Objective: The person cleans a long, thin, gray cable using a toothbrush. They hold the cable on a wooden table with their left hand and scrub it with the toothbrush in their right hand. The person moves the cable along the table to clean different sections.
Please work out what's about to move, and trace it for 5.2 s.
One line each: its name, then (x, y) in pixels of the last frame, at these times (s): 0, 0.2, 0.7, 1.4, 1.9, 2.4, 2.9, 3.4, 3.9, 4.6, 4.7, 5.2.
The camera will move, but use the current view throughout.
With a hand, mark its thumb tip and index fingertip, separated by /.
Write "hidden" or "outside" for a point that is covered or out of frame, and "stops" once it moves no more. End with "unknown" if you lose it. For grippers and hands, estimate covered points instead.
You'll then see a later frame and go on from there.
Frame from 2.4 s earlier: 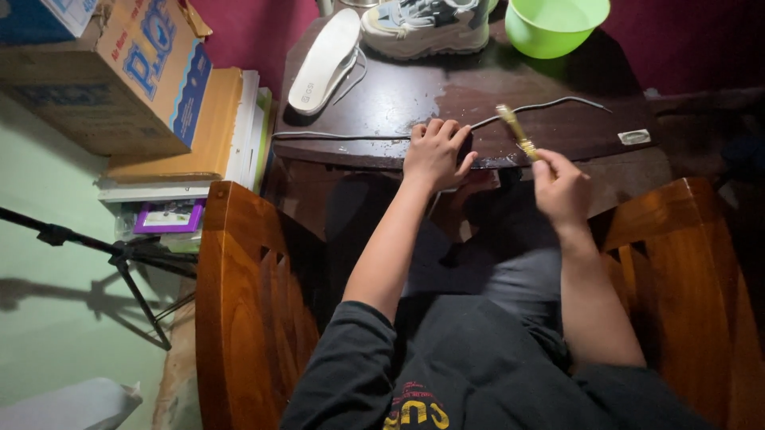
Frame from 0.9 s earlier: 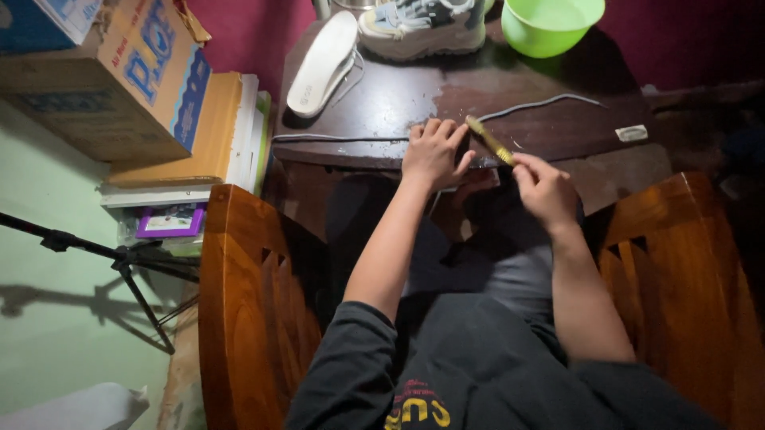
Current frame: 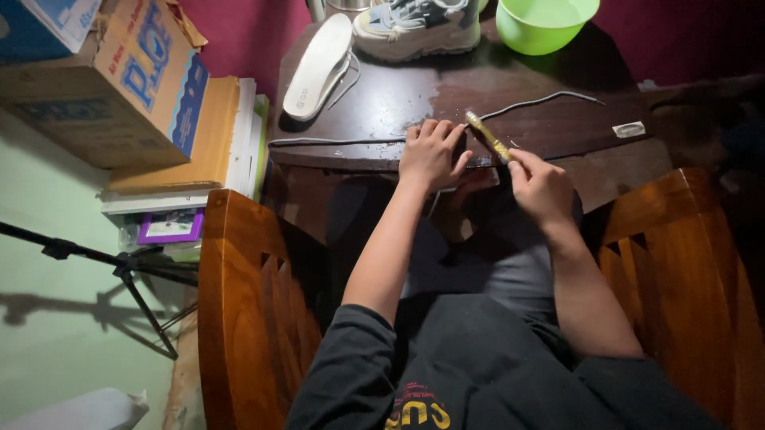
yellow toothbrush: (494, 142) (525, 134) (489, 146) (524, 134) (506, 141) (535, 122) (498, 141) (532, 126) (513, 136) (533, 133) (515, 135) (519, 135)
right hand: (516, 164)/(513, 152) (538, 159)/(537, 148) (516, 166)/(513, 155) (536, 157)/(535, 147) (524, 159)/(522, 148) (544, 144)/(541, 135) (520, 161)/(515, 149) (538, 149)/(537, 138) (529, 157)/(527, 146) (545, 154)/(544, 143) (529, 160)/(526, 148) (534, 158)/(530, 149)

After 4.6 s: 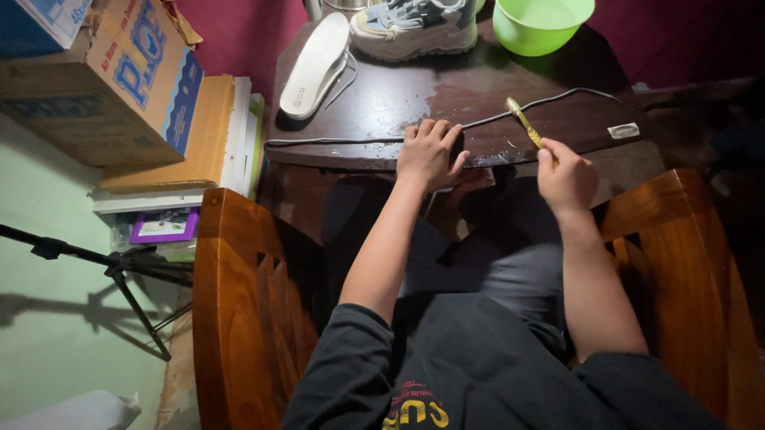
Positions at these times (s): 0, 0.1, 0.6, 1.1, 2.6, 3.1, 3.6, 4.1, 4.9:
yellow toothbrush: (530, 130) (512, 133) (516, 133) (491, 144) (489, 147) (489, 139) (524, 130) (496, 137) (495, 140)
right hand: (542, 151)/(540, 141) (525, 157)/(522, 145) (531, 155)/(527, 146) (515, 162)/(512, 150) (518, 163)/(514, 152) (505, 166)/(502, 154) (529, 156)/(528, 145) (519, 156)/(517, 146) (517, 159)/(515, 148)

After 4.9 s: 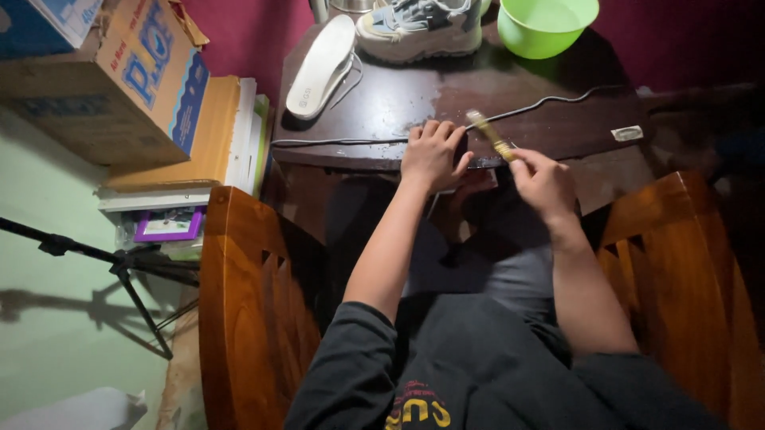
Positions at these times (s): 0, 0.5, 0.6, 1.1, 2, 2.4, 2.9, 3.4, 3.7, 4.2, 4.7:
yellow toothbrush: (497, 143) (497, 145) (500, 142) (520, 137) (507, 144) (495, 151) (490, 150) (501, 146) (500, 148) (534, 129) (492, 149)
right hand: (520, 162)/(517, 151) (518, 166)/(515, 155) (516, 165)/(513, 155) (533, 161)/(530, 150) (522, 170)/(521, 157) (519, 172)/(517, 159) (518, 169)/(515, 156) (519, 169)/(516, 156) (522, 169)/(519, 156) (539, 154)/(538, 143) (515, 168)/(511, 156)

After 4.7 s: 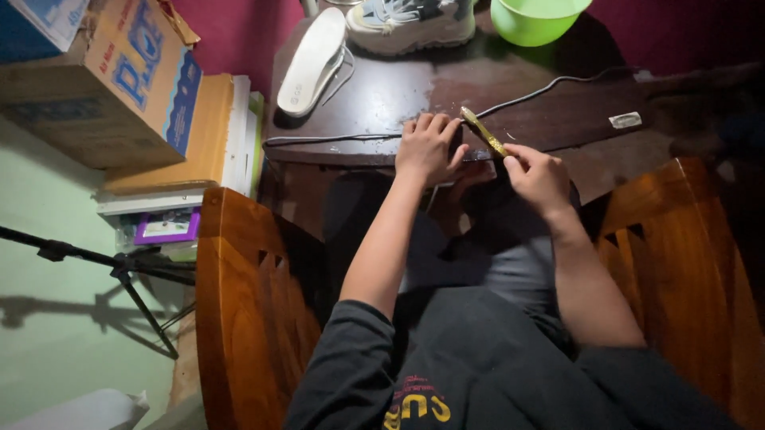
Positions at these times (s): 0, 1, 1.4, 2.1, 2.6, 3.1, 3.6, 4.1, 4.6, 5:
yellow toothbrush: (489, 139) (520, 122) (488, 137) (534, 117) (498, 134) (546, 112) (486, 137) (494, 132) (509, 126) (506, 129)
right hand: (512, 157)/(508, 145) (528, 150)/(525, 139) (517, 151)/(513, 139) (537, 141)/(535, 134) (527, 152)/(524, 142) (552, 139)/(552, 131) (514, 156)/(510, 144) (513, 151)/(510, 141) (523, 153)/(520, 142) (521, 155)/(518, 142)

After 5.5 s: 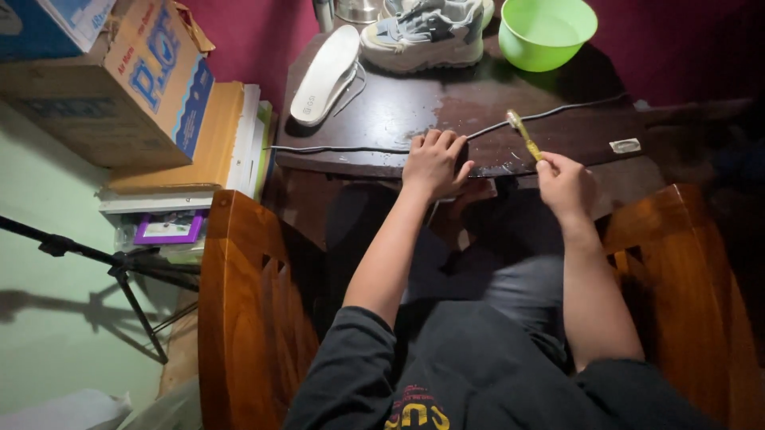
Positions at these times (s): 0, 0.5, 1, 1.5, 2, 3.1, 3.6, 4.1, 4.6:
yellow toothbrush: (528, 141) (502, 152) (499, 157) (538, 138) (497, 146) (508, 148) (497, 156) (496, 148) (492, 152)
right hand: (536, 163)/(535, 154) (524, 172)/(521, 162) (529, 174)/(526, 164) (549, 162)/(546, 152) (513, 168)/(512, 158) (528, 166)/(527, 156) (518, 173)/(516, 164) stops

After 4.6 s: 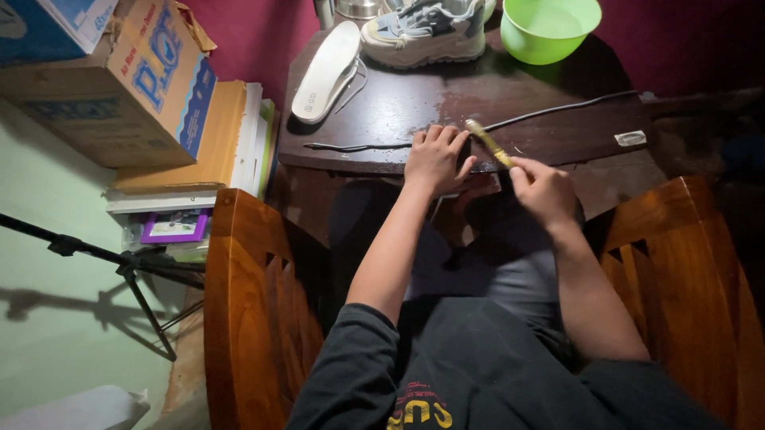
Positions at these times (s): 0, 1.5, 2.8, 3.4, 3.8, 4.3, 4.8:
yellow toothbrush: (495, 149) (530, 137) (508, 145) (495, 151) (507, 149) (495, 150) (518, 136)
right hand: (522, 169)/(517, 157) (551, 153)/(548, 147) (524, 171)/(520, 160) (514, 174)/(507, 157) (525, 167)/(516, 154) (522, 164)/(513, 152) (534, 158)/(525, 146)

